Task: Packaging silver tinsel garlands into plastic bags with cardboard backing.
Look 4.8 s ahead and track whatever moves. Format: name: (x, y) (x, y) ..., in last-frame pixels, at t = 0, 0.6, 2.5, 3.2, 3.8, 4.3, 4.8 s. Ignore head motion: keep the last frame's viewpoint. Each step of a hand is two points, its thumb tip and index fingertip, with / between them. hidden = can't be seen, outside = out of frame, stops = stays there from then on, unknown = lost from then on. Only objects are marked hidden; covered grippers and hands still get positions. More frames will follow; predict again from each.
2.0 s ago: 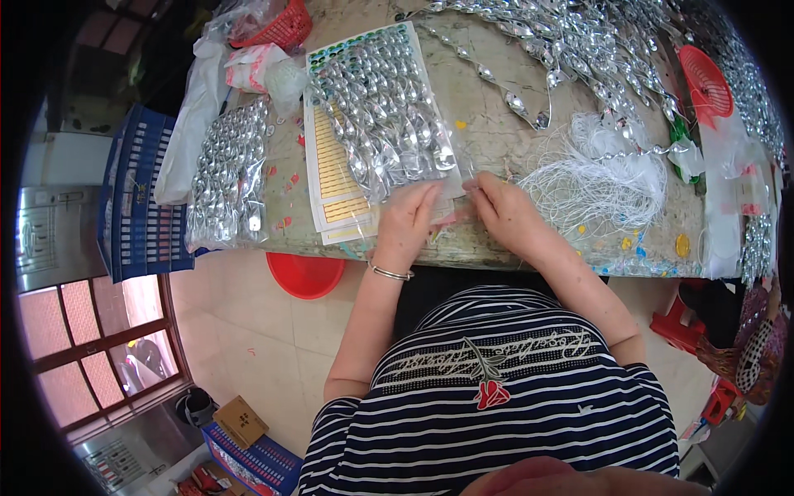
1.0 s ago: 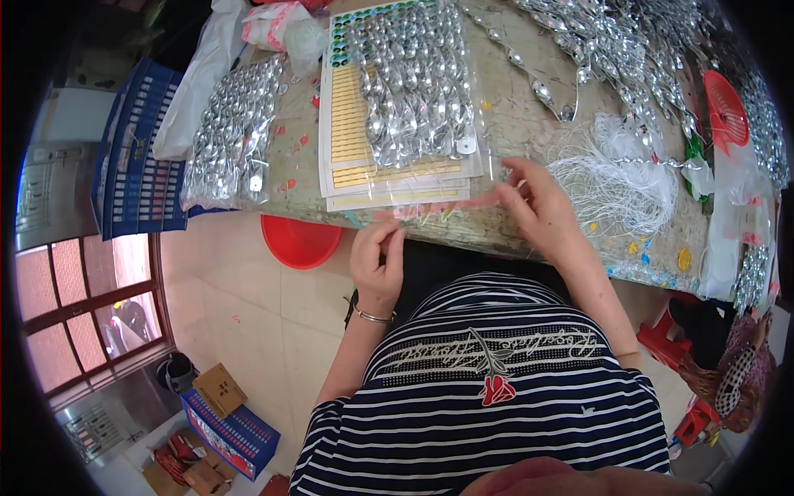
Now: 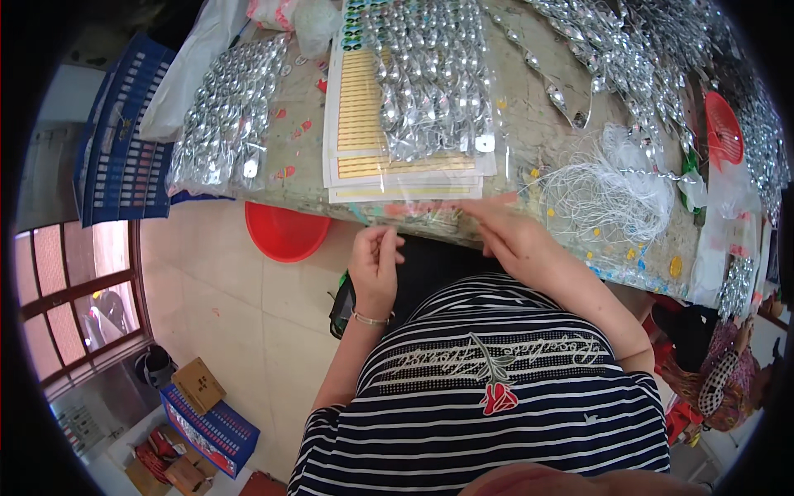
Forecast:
clear plastic bag of silver garlands: (434, 92) (436, 94) (440, 103) stops
left hand: (391, 235)/(389, 229) (442, 204)/(440, 180) (434, 178)/(439, 184) (434, 181)/(437, 187) (435, 182)/(437, 189) (433, 181)/(438, 190) (435, 182)/(434, 198)
right hand: (486, 229)/(471, 199) (469, 195)/(464, 172) (455, 192)/(454, 191) (446, 200)/(442, 200) (449, 205)/(447, 207) (455, 203)/(456, 190) (451, 208)/(452, 202)

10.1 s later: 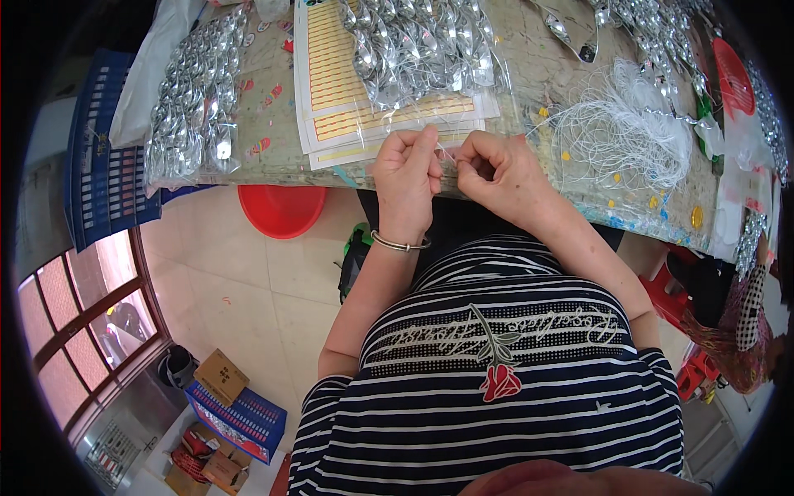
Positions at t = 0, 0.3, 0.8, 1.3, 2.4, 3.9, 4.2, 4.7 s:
thin pink adhesive backing strip: (452, 153) (463, 149) (462, 150) (460, 151) (463, 150) (446, 154) (439, 156) (431, 158)
left hand: (431, 129)/(430, 141) (430, 129)/(430, 142) (434, 132)/(435, 145) (424, 135)/(442, 149) (434, 159)/(446, 161) (396, 188)/(393, 173) (389, 191)/(389, 177) (358, 185)/(349, 175)
right hand: (461, 170)/(468, 169) (469, 195)/(475, 193) (467, 183)/(469, 185) (464, 171)/(461, 175) (470, 188)/(455, 178) (482, 163)/(459, 131) (453, 145)/(422, 115) (456, 151)/(419, 131)

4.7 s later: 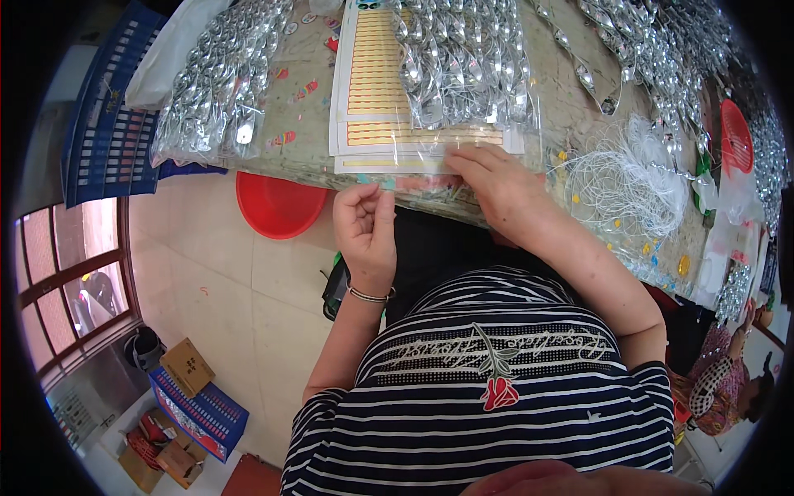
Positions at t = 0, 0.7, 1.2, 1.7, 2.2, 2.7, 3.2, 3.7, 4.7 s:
thin pink adhesive backing strip: (457, 182) (466, 182) (468, 179) (468, 181) (468, 181) (470, 182) (475, 183) (576, 216) hidden
left hand: (381, 196)/(374, 185) (401, 149)/(409, 163) (396, 146)/(405, 165) (398, 147)/(413, 163) (402, 147)/(416, 167) (399, 146)/(407, 172) (398, 147)/(407, 174) (376, 146)/(384, 173) (361, 181)/(361, 153)
right hand: (480, 180)/(451, 155) (467, 191)/(444, 161) (463, 187)/(448, 169) (418, 183)/(411, 170) (415, 181)/(420, 175) (431, 210)/(435, 201) (425, 190)/(428, 185) (648, 303)/(651, 296) (543, 214)/(531, 193)

